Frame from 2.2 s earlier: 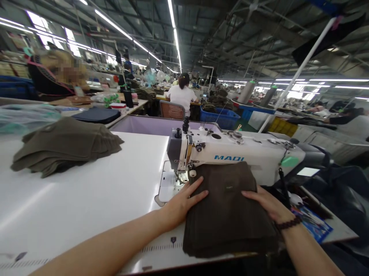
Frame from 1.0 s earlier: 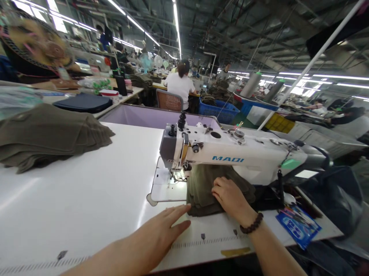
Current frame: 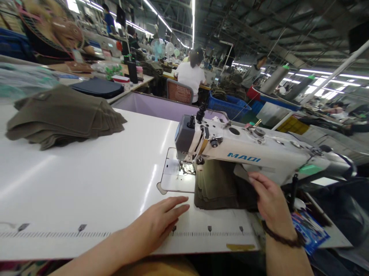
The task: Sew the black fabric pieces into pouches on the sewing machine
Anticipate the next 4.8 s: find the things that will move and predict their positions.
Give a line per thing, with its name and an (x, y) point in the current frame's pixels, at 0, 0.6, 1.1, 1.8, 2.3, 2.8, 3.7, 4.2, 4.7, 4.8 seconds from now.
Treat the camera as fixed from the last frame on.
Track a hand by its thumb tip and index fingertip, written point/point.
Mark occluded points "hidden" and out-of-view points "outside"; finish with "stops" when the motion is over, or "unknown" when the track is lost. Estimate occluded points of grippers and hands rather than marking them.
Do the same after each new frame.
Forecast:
black and olive fabric piece: (244, 186) (146, 204) (149, 197) (151, 198) (148, 198) (146, 199) (148, 200) stops
left hand: (172, 218)/(191, 206) (120, 216)/(129, 218) (115, 201)/(127, 205) (111, 206)/(127, 197) (115, 205)/(121, 193) (112, 205)/(120, 194) (113, 201)/(121, 193) (111, 205)/(122, 192) (116, 194)/(123, 192) (122, 198)/(135, 192)
right hand: (250, 179)/(243, 180) outside/(180, 225) (181, 200)/(179, 199) (180, 203)/(175, 197) (179, 200)/(177, 195) (179, 198)/(177, 193) (178, 198)/(177, 192) (176, 197)/(178, 193) (176, 195)/(177, 191) (179, 195)/(175, 190)

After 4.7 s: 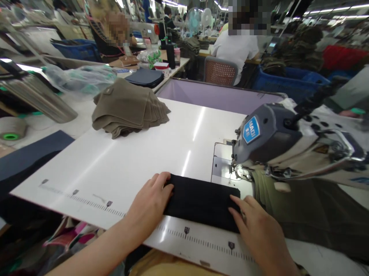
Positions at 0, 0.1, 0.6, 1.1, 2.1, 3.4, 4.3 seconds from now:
black and olive fabric piece: (202, 202) (203, 202) (200, 199) (200, 199) (220, 170) (223, 162) (220, 153)
left hand: (171, 189)/(175, 186) (177, 195)/(187, 190) (206, 202)/(202, 193) (200, 204)/(203, 182) (224, 185)/(228, 178) (229, 177)/(231, 169) (231, 179)/(227, 181)
right hand: (234, 205)/(230, 197) (235, 205)/(229, 195) (207, 202)/(206, 188) (200, 216)/(203, 186) (237, 199)/(234, 195) (236, 193)/(233, 184) (236, 190)/(233, 182)

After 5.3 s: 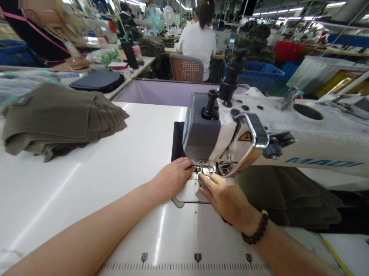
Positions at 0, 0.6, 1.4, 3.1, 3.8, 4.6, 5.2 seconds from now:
black and olive fabric piece: (180, 147) (179, 145) (163, 192) (151, 162) (183, 179) (185, 165) (183, 161)
left hand: (193, 174)/(195, 175) (193, 174)/(195, 172) (191, 210)/(196, 202) (138, 153)/(147, 134) (191, 191)/(195, 180) (195, 180)/(197, 176) (194, 190)/(196, 188)
right hand: (202, 188)/(200, 177) (202, 188)/(200, 177) (203, 213)/(206, 209) (203, 193)/(201, 186) (202, 203)/(201, 200) (203, 193)/(200, 188) (201, 195)/(200, 191)

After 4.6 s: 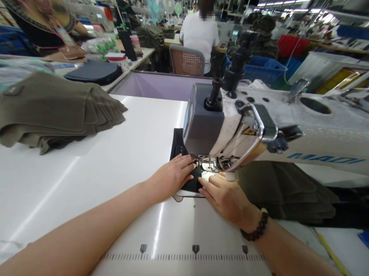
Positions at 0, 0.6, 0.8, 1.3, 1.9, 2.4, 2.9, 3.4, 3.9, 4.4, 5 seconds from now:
black and olive fabric piece: (184, 159) (183, 156) (182, 151) (180, 142) (163, 155) (160, 187) (163, 169) (161, 157) (157, 141) (148, 114) (148, 114)
black and olive fabric piece: hidden hidden hidden hidden hidden hidden hidden hidden (276, 182) (275, 183) outside
left hand: (194, 176)/(196, 172) (193, 185)/(195, 183) (195, 178)/(194, 179) (193, 170)/(193, 170) (192, 184)/(190, 176) (188, 209)/(195, 200) (187, 191)/(194, 181) (187, 169)/(194, 168) (171, 153)/(177, 153) (173, 193)/(184, 181) outside
right hand: (201, 188)/(199, 183) (199, 191)/(198, 186) (201, 186)/(198, 178) (201, 183)/(198, 174) (201, 184)/(198, 177) (202, 207)/(202, 205) (200, 191)/(199, 183) (228, 189)/(235, 188) (246, 191)/(247, 197) (250, 189)/(252, 198) outside

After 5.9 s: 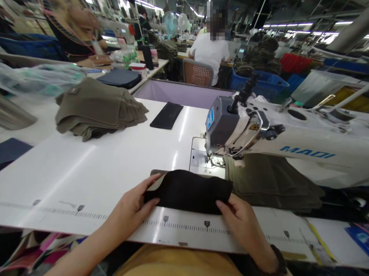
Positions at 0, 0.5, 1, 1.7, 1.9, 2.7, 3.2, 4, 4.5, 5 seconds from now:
left hand: (157, 196)/(160, 175) (158, 192)/(161, 182) (155, 195)/(159, 182) (157, 192)/(159, 180) (158, 190)/(160, 180) (151, 192)/(159, 180) (151, 193)/(159, 180) (181, 194)/(181, 184) (184, 203)/(183, 174) (176, 203)/(180, 187)
right hand: (217, 200)/(210, 195) (218, 198)/(213, 191) (216, 195)/(212, 189) (216, 193)/(213, 184) (215, 193)/(213, 185) (214, 195)/(215, 187) (213, 195)/(214, 188) (204, 193)/(188, 190) (189, 200)/(183, 184) (191, 199)/(188, 181)

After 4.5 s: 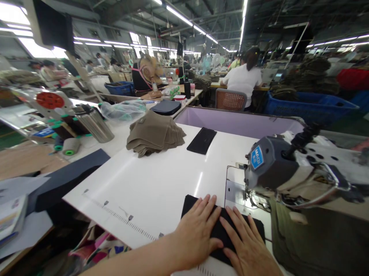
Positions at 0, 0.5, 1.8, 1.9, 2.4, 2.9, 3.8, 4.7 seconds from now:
black and olive fabric piece: (222, 226) (221, 223) (234, 185) (234, 185) (233, 183) (233, 181) (230, 168) (226, 167)
left hand: (220, 244)/(219, 207) (211, 242)/(216, 222) (241, 197)/(242, 194) (241, 196)/(242, 193) (242, 194)/(240, 194) (245, 213)/(242, 214) (242, 197)/(242, 199) (242, 198)/(241, 195)
right hand: (225, 242)/(219, 219) (228, 242)/(225, 218) (254, 221)/(250, 209) (254, 220)/(249, 208) (254, 218)/(249, 207) (254, 222)/(248, 215) (257, 213)/(252, 206) (293, 197)/(293, 215)

